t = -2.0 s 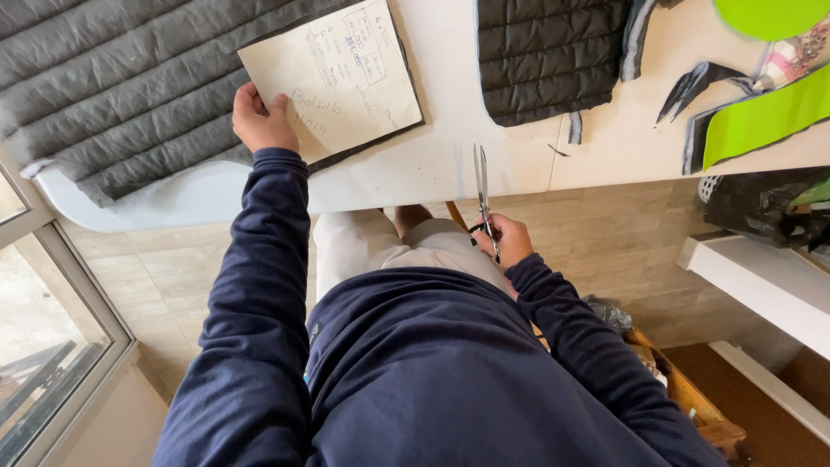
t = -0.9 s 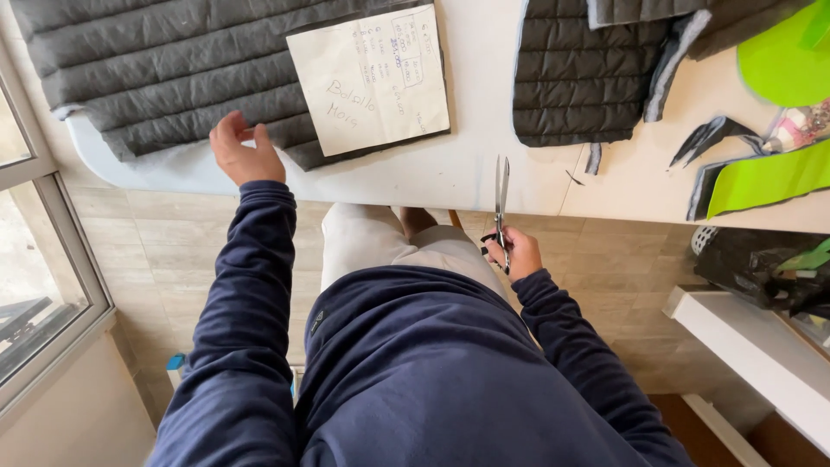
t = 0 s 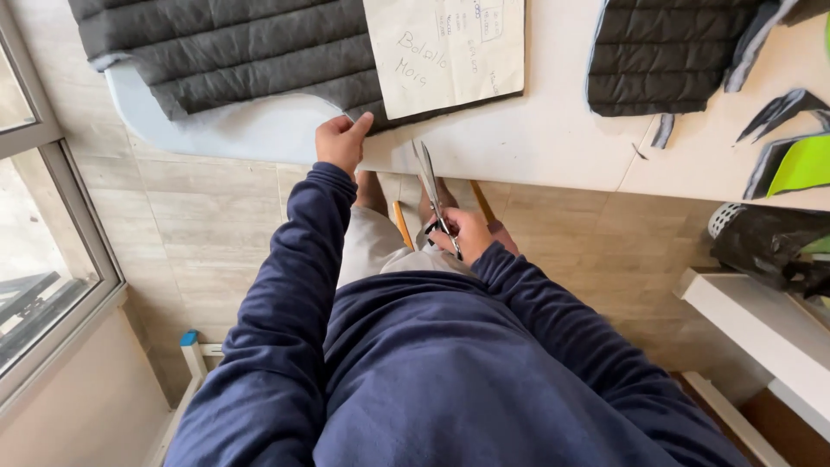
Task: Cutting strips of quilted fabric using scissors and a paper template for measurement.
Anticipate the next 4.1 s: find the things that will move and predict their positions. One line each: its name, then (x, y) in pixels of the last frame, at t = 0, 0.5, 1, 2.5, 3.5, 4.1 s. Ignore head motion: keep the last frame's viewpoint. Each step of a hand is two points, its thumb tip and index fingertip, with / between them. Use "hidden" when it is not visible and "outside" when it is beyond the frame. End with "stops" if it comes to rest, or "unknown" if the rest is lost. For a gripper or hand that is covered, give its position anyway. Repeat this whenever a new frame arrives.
metal scissors with black handles: (436, 205) (391, 174) (388, 163) (391, 163) (385, 144) (380, 125)
right hand: (430, 234)/(430, 225) (382, 202)/(388, 198) (378, 190)/(385, 184) (386, 190)/(394, 189) (378, 172)/(385, 170) (370, 155)/(383, 160)

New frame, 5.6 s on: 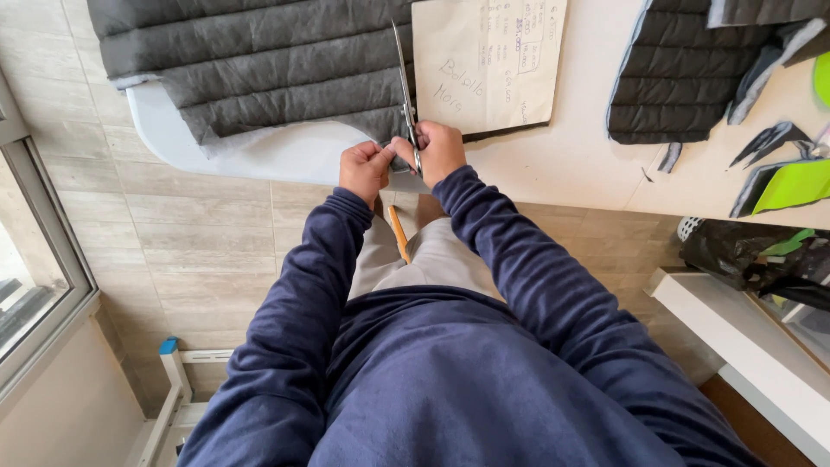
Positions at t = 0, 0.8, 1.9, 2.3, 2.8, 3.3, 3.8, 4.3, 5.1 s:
metal scissors with black handles: (407, 109) (403, 77) (401, 68) (425, 102) (549, 45) (525, 5) outside outside outside
paper template with handwriting: (488, 65) (488, 65) (488, 65) (488, 65) (492, 59) (490, 96) stops
rectangular dark quilted fabric piece: hidden hidden hidden hidden hidden (471, 9) (458, 15) (454, 17) (452, 18)
left hand: (395, 144)/(389, 158) (394, 149)/(389, 161) (398, 152)/(393, 163) (387, 150)/(386, 162) (453, 73)/(423, 30) (437, 78)/(406, 50) (405, 56)/(395, 41) stops
right hand: (393, 143)/(409, 151) (393, 113)/(405, 120) (395, 107)/(403, 115) (426, 148)/(431, 146) (567, 81)/(565, 71) (557, 28)/(558, 7) outside (477, 8)/outside (474, 4)/outside

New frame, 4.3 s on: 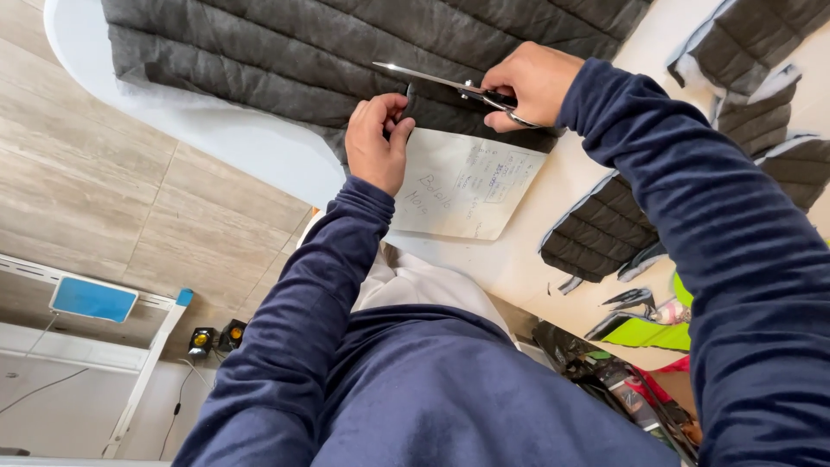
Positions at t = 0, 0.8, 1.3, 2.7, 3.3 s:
metal scissors with black handles: (464, 90) (459, 87) (563, 154) (578, 196) (578, 194)
paper template with handwriting: (463, 184) (463, 184) (463, 184) (463, 184) (484, 208)
rectangular dark quilted fabric piece: (467, 117) (464, 116) (486, 123) (484, 129) (493, 139)
left hand: (408, 123)/(404, 106) (408, 122)/(406, 107) (417, 118)/(406, 106) (393, 181)/(385, 159) (396, 173)/(394, 149)
right hand: (490, 121)/(505, 104) (487, 112)/(494, 100) (566, 197)/(572, 173) (543, 219)/(564, 213) (529, 224)/(539, 220)

